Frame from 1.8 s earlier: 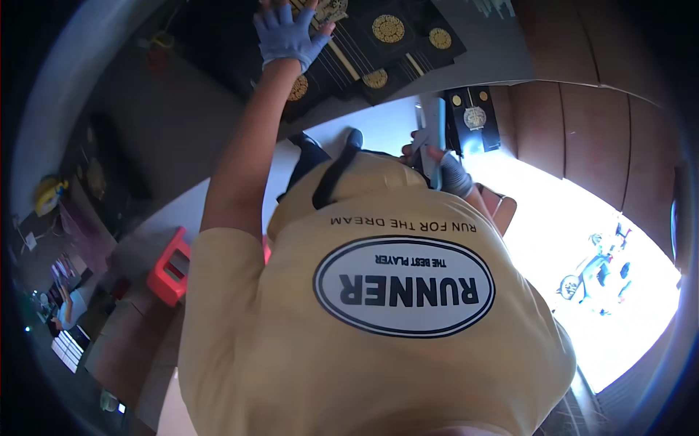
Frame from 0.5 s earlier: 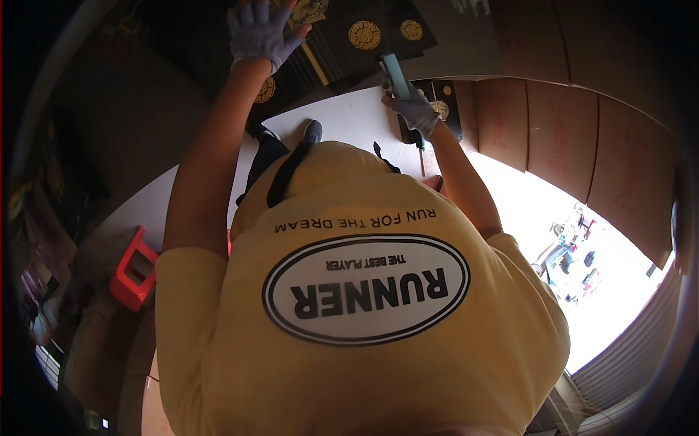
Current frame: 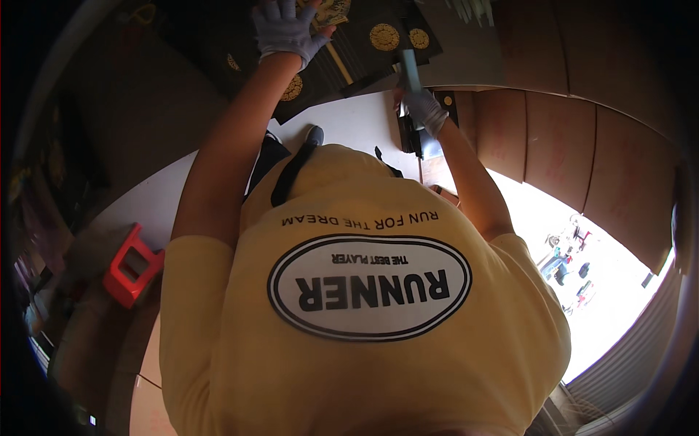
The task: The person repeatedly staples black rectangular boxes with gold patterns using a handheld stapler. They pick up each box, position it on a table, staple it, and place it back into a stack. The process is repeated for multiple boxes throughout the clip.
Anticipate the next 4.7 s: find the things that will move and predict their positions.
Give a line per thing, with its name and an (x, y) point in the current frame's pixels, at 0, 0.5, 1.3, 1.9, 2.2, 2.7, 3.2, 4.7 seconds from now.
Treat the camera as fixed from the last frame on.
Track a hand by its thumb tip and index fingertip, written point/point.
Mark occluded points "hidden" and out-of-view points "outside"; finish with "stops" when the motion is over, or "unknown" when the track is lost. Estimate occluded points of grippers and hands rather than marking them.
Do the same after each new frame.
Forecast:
light blue plier stapler: (410, 74) (328, 113) (387, 93) outside (428, 86) (355, 109) (391, 144) (505, 346)
flat black box with gold pattern: (322, 13) (322, 13) (306, 3) (281, 30) (272, 48) (264, 50) (300, 42) (429, 259)
left hand: (330, 27)/outside (343, 23)/outside (345, 22)/outside (317, 58)/(316, 26) (300, 68)/(289, 36) outside outside (383, 292)/(421, 295)
right hand: (386, 96)/(387, 96) (322, 134)/(329, 132) (379, 102)/(370, 101) outside (402, 100)/(404, 86) (334, 130)/(343, 108) (370, 142)/(382, 128) (492, 314)/(480, 307)

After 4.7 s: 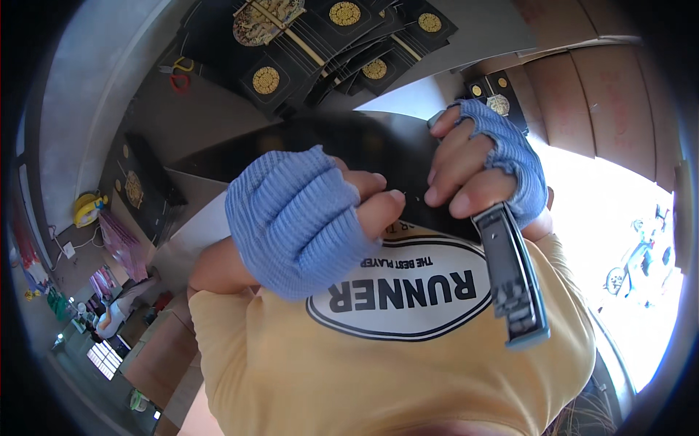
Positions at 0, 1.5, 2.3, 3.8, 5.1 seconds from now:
light blue plier stapler: (510, 272) (497, 287) (498, 282) (479, 299) (483, 301)
flat black box with gold pattern: (355, 147) (367, 161) (370, 156) (360, 170) (361, 168)
left hand: (371, 216)/(390, 204) (403, 267)/(396, 233) (395, 249)/(388, 219) (383, 267)/(377, 241) (382, 271)/(386, 243)
right hand: (479, 223)/(461, 214) (451, 263)/(447, 245) (460, 246)/(453, 237) (441, 260)/(438, 258) (446, 263)/(439, 260)

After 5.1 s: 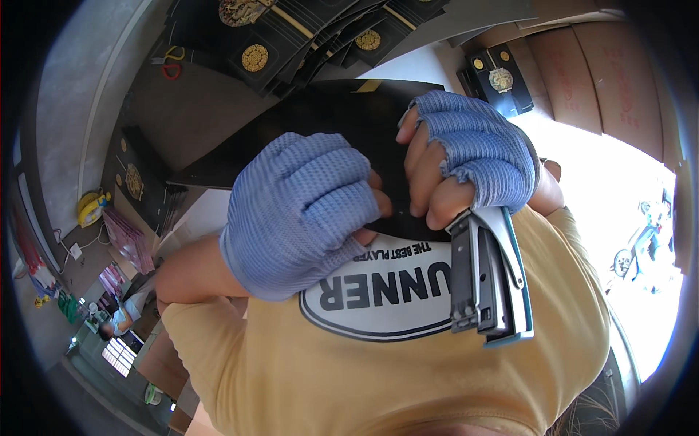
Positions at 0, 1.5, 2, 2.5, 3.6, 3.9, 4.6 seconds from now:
light blue plier stapler: (491, 272) (472, 89) (438, 42) (427, 46) (371, 105) (375, 112) (365, 100)
flat black box with gold pattern: (349, 129) (284, 34) (287, 30) (287, 46) (287, 46) (252, 20) (124, 210)
left hand: (374, 239)/(377, 206) (328, 13)/outside (338, 21)/outside (345, 20)/outside (351, 7)/outside (266, 82)/(251, 90) (142, 266)/(137, 265)
right hand: (447, 226)/(439, 224) (457, 100)/(455, 90) (432, 64)/(429, 54) (424, 65)/(432, 70) (370, 126)/(371, 113) (377, 122)/(367, 95) (369, 115)/(366, 96)

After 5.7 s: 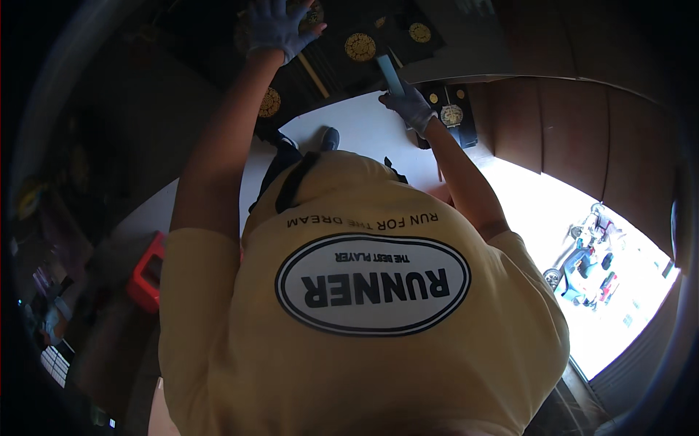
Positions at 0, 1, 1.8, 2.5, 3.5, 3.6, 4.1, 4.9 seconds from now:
light blue plier stapler: (390, 76) (313, 131) (383, 98) (342, 115) (417, 124) (429, 124) (362, 113) (430, 97)
flat black box with gold pattern: (286, 27) (286, 27) (282, 35) (277, 33) (293, 38) (314, 51) (298, 26) (270, 21)
left hand: (321, 26)/outside (326, 20)/outside (343, 77)/(356, 35) (349, 85)/(354, 31) (384, 26)/(385, 16) (394, 15)/(395, 7) outside (333, 30)/outside
right hand: (380, 97)/(385, 92) (307, 151)/(310, 141) (369, 106)/(362, 89) (334, 142)/(321, 117) (408, 127)/(408, 100) (419, 129)/(420, 101) (355, 139)/(348, 119) (406, 105)/(409, 95)

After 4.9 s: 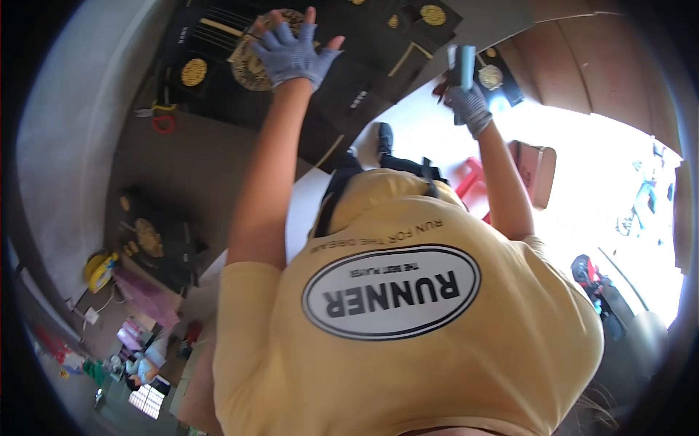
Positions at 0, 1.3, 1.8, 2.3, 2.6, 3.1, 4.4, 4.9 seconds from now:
light blue plier stapler: (463, 72) (374, 141) (377, 139) (380, 135) (415, 126) (456, 110) (383, 128) (422, 97)
flat black box with gold pattern: (273, 54) (339, 75) (339, 75) (195, 148) (207, 168) stops
flat black box with gold pattern: hidden hidden hidden (270, 32) (270, 32) (270, 32) (270, 32) (342, 41)
left hand: (339, 39)/(309, 6) (352, 27)/outside (259, 108)/(236, 104) (218, 206)/(217, 201) (212, 143)/(182, 151) (342, 46)/(310, 16) (354, 31)/(326, 5) (352, 21)/(318, 3)
right hand: (443, 89)/(442, 76) (375, 164)/(377, 155) (379, 160)/(378, 147) (389, 158)/(380, 141) (408, 159)/(401, 143) (443, 130)/(441, 120) (388, 152)/(384, 140) (414, 113)/(401, 108)

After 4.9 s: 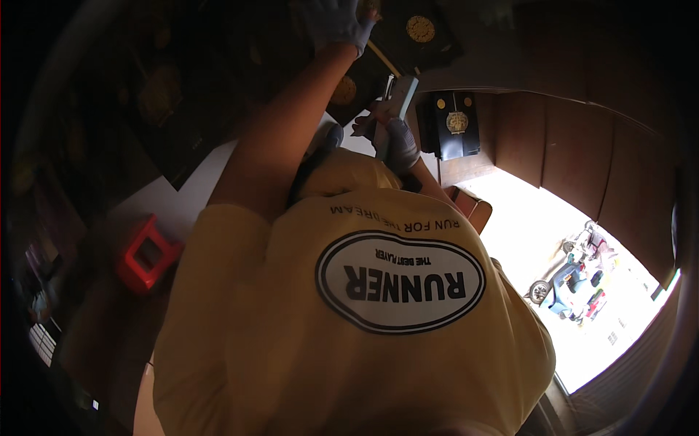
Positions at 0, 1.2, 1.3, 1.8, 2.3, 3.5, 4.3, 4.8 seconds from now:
light blue plier stapler: (398, 104) (377, 93) (377, 90) (389, 104) (359, 116) (398, 137) (438, 93) (440, 79)
flat black box with gold pattern: (355, 24) (285, 5) (284, 2) (322, 7) (164, 105) stops
flat black box with gold pattern: hidden hidden hidden hidden hidden outside outside (336, 9)
left hand: (372, 13)/outside (366, 2)/outside (369, 2)/outside (374, 21)/outside (371, 17)/outside outside unknown
right hand: (385, 115)/(373, 107) (361, 109)/(365, 106) (362, 106)/(367, 108) (379, 126)/(380, 117) (351, 134)/(357, 128) (375, 158)/(379, 144) (415, 102)/(421, 92) (430, 88)/(430, 82)

